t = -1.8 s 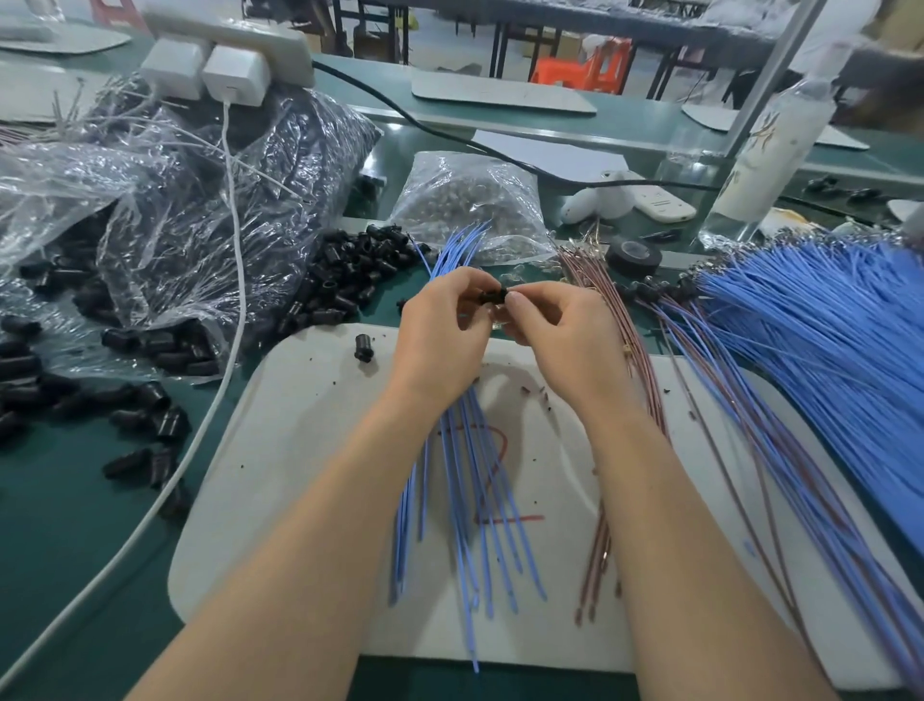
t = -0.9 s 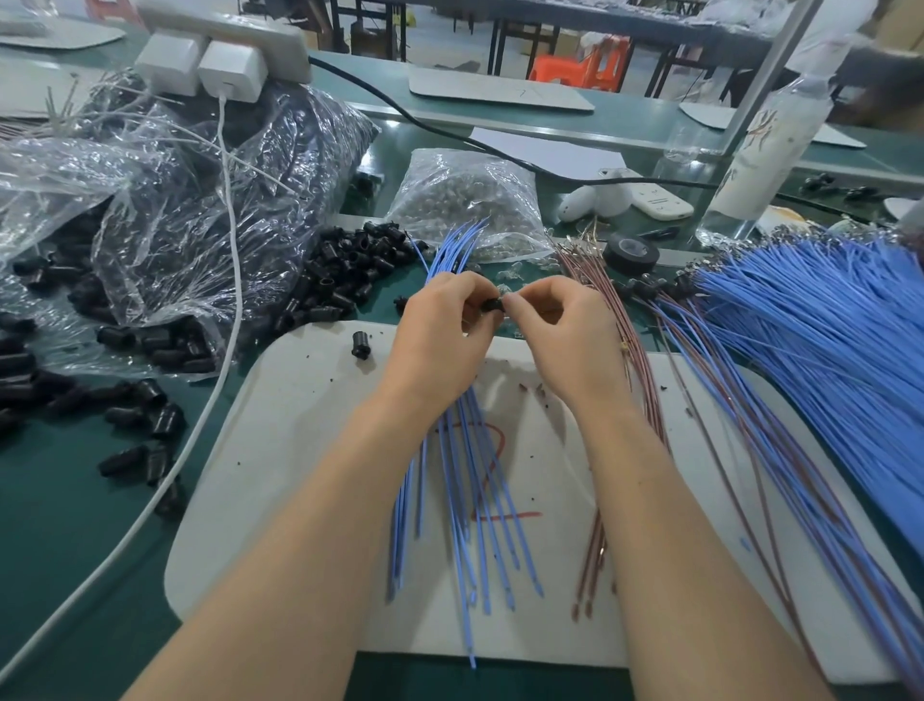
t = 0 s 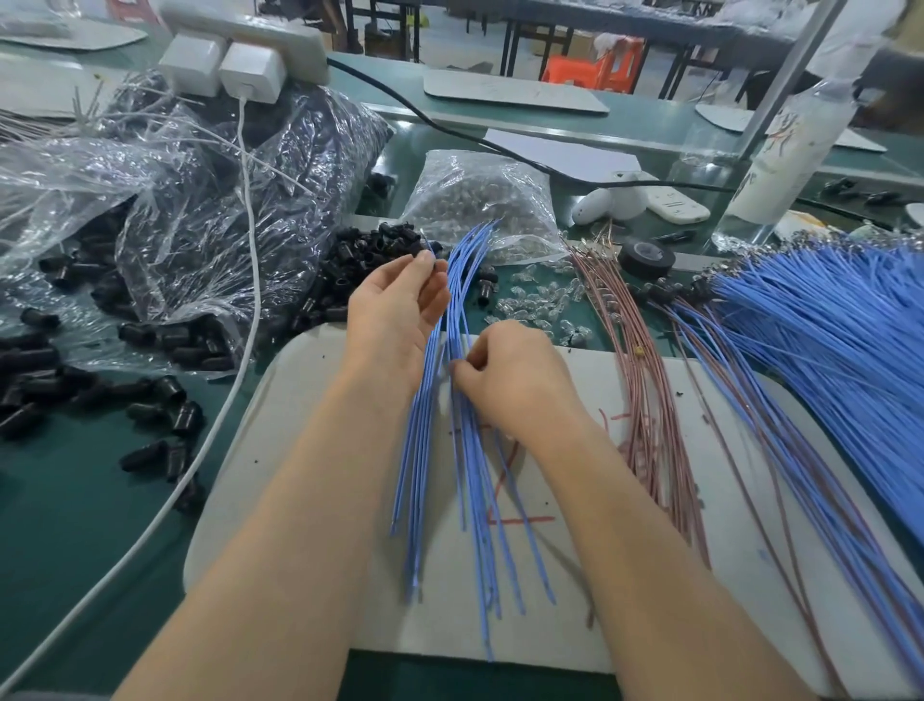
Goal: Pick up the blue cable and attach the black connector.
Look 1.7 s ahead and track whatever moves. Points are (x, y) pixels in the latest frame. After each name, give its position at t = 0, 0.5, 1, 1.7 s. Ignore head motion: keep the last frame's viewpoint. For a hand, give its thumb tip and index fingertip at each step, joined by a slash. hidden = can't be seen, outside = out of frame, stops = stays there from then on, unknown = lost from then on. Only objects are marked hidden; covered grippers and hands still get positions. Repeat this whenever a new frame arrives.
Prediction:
blue cable: hidden (593, 276) (672, 251) (674, 233)
left hand: (429, 258)/(424, 256) (485, 292)/(486, 292) (515, 299)/(518, 292) (502, 313)/(512, 301)
right hand: (452, 358)/(472, 372) (602, 238)/(605, 222) (646, 255)/(647, 257) (605, 253)/(607, 253)

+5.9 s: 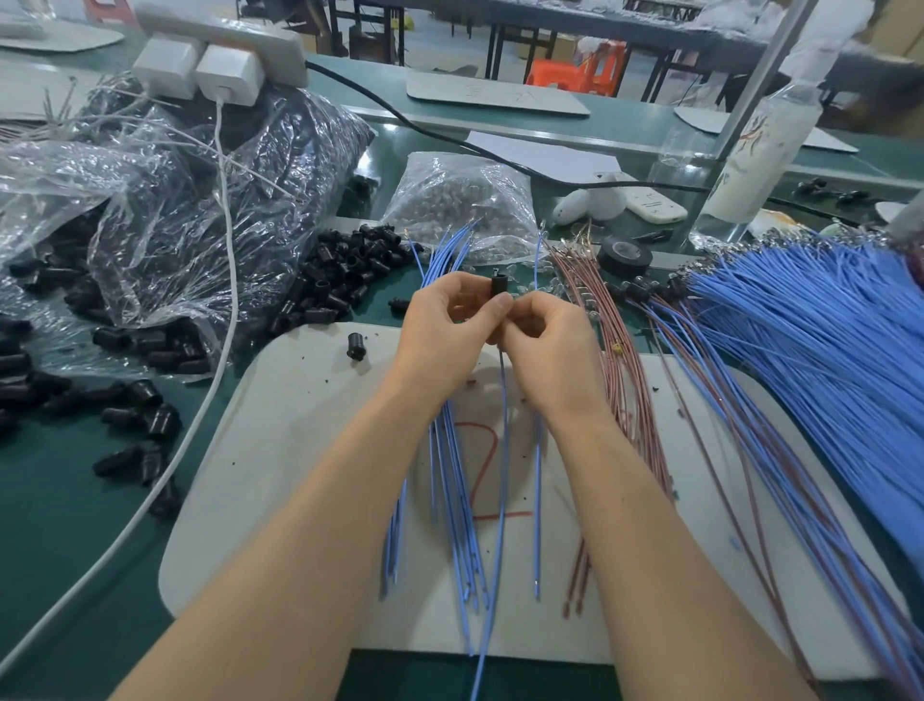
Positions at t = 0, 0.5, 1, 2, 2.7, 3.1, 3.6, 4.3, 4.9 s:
black connector: (500, 285) (496, 279) (490, 277) hidden (538, 321) (497, 295) (500, 308) (525, 310) (523, 302)
blue cable: (502, 499) (504, 492) (507, 493) (476, 490) (495, 507) (474, 497) (471, 496) (479, 491) (487, 490)
brown cable: hidden hidden hidden hidden (688, 259) (658, 246) (674, 232) (693, 255) (693, 254)
left hand: (508, 298)/(503, 292) (504, 294)/(497, 283) (499, 291)/(495, 283) (479, 281)/(483, 281) (539, 338)/(546, 335) (504, 305)/(505, 299) (501, 312)/(507, 302) (534, 321)/(536, 309) (528, 320)/(529, 314)

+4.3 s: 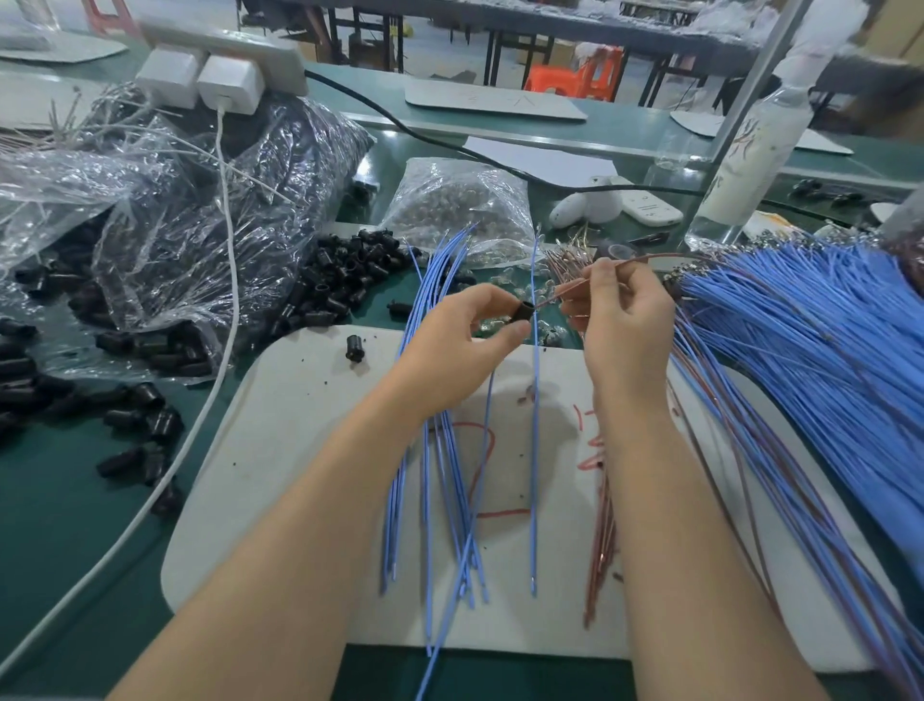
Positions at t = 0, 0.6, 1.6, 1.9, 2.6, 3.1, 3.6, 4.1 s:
black connector: (521, 312) (520, 305) (517, 307) (512, 308) (514, 316) (497, 312) stops
blue cable: (478, 491) (486, 490) (483, 492) (456, 497) (440, 531) (429, 518) (407, 506) (405, 508)
brown cable: (686, 257) (685, 256) (683, 258) (707, 222) (696, 235) (690, 264) (695, 277) (695, 279)
left hand: (530, 323)/(533, 312) (524, 323)/(525, 316) (516, 319)/(532, 315) (523, 316)/(517, 313) (517, 326)/(521, 318) (498, 315)/(503, 304) stops
right hand: (606, 260)/(588, 271) (557, 276)/(544, 274) (573, 265)/(566, 253) (577, 258)/(566, 250) (558, 273)/(541, 268) (543, 281)/(533, 288) (532, 292)/(527, 291) (530, 297)/(521, 295)

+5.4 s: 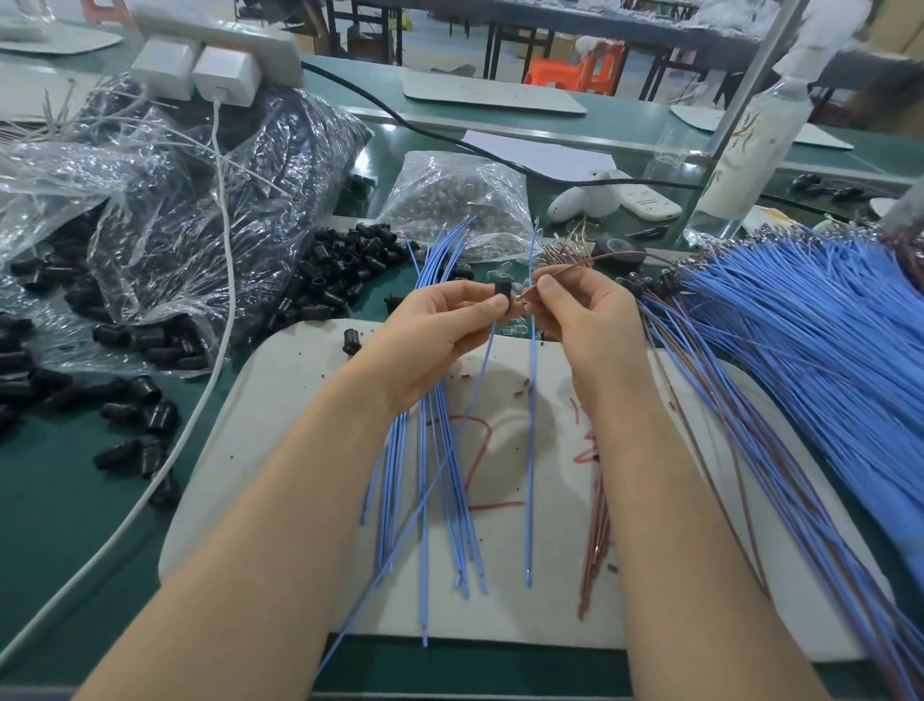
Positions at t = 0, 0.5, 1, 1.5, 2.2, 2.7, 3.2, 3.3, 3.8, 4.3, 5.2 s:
black connector: (502, 289) (514, 303) (513, 301) (506, 304) (506, 308) (503, 306) (504, 307) (502, 308) (453, 243) (440, 253) (474, 257)
blue cable: (427, 491) (427, 493) (428, 493) (420, 490) (414, 491) (402, 493) (401, 492) (402, 493) (421, 478) (403, 479) (417, 482)
brown cable: (686, 262) (690, 260) (685, 262) (695, 242) (693, 256) (690, 268) (685, 294) (687, 299) (592, 182) (419, 478) (442, 474)
left hand: (507, 304)/(512, 303) (517, 313)/(521, 309) (516, 310)/(519, 305) (518, 313)/(517, 303) (510, 314)/(516, 308) (503, 312)/(507, 301) (502, 310)/(512, 298) (502, 309)/(512, 297) (459, 254)/(471, 261) (446, 263)/(459, 275) (476, 270)/(480, 264)
right hand: (542, 279)/(533, 276) (540, 286)/(527, 287) (542, 286)/(532, 281) (555, 267)/(546, 263) (533, 277)/(524, 278) (524, 282)/(517, 287) (515, 282)/(508, 295) (510, 284)/(505, 298) (474, 278)/(473, 263) (432, 289)/(426, 308) (471, 325)/(460, 335)

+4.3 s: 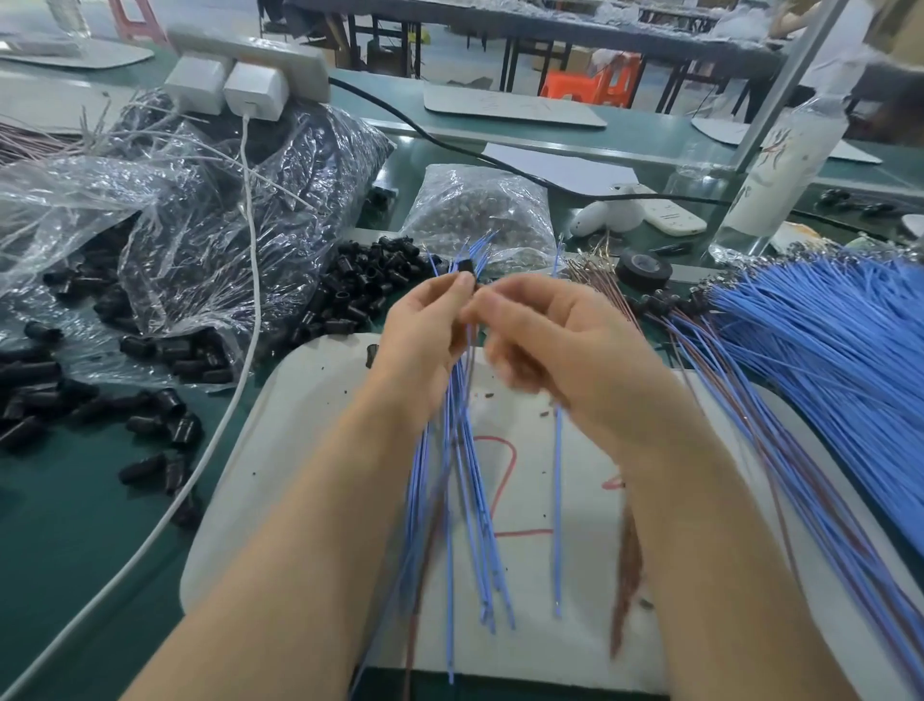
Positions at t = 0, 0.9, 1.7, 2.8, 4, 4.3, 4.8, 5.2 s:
black connector: (465, 269) (500, 274) (477, 244) (508, 279) (508, 302) (505, 302) (520, 304) (525, 316)
blue cable: (423, 499) (438, 503) (423, 457) (424, 473) (412, 519) (409, 522) (410, 522) (405, 511)
brown cable: (439, 499) (464, 496) (449, 479) (452, 507) (423, 526) (423, 529) (418, 536) (402, 538)
small clear bulb: hidden hidden hidden (540, 267) (532, 295) (524, 298) (538, 302) (541, 309)
left hand: (471, 280)/(483, 292) (502, 287)/(506, 281) (478, 258)/(487, 235) (500, 290)/(517, 271) (497, 302)/(506, 300) (494, 301)/(505, 301) (511, 307)/(516, 298) (528, 321)/(530, 311)
right hand: (462, 310)/(455, 330) (494, 342)/(484, 353) (553, 298)/(538, 302) (547, 271)/(534, 265) (537, 286)/(542, 283) (533, 293)/(525, 286) (546, 296)/(538, 291) (545, 311)/(541, 301)

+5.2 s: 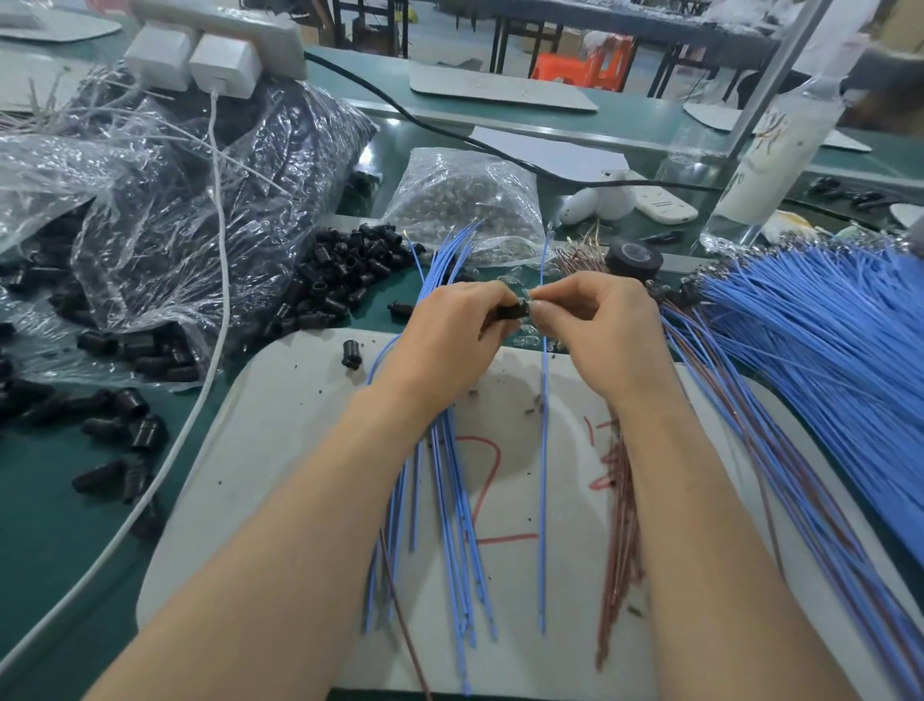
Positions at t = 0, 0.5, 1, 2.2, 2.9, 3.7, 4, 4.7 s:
black connector: (511, 309) (490, 292) (497, 295) (509, 313) (508, 313) (524, 279) outside hidden
blue cable: (385, 513) (382, 528) (379, 537) (374, 533) (374, 535) (379, 490) (448, 321) (756, 458)
brown cable: (383, 542) (391, 528) (392, 530) (374, 551) (370, 557) (385, 505) (548, 352) (746, 447)
small clear bulb: (527, 302) (524, 294) (513, 290) (522, 306) (524, 309) (543, 267) hidden hidden
left hand: (514, 315)/(516, 304) (489, 303)/(496, 289) (493, 304)/(504, 290) (516, 320)/(511, 313) (516, 321)/(513, 315) (500, 294)/(509, 295) outside (728, 336)/(736, 338)
right hand: (531, 304)/(527, 294) (531, 295)/(525, 288) (524, 287)/(517, 282) (525, 310)/(517, 300) (530, 298)/(519, 302) (546, 264)/(534, 261) (563, 222)/(505, 231) (764, 410)/(759, 407)

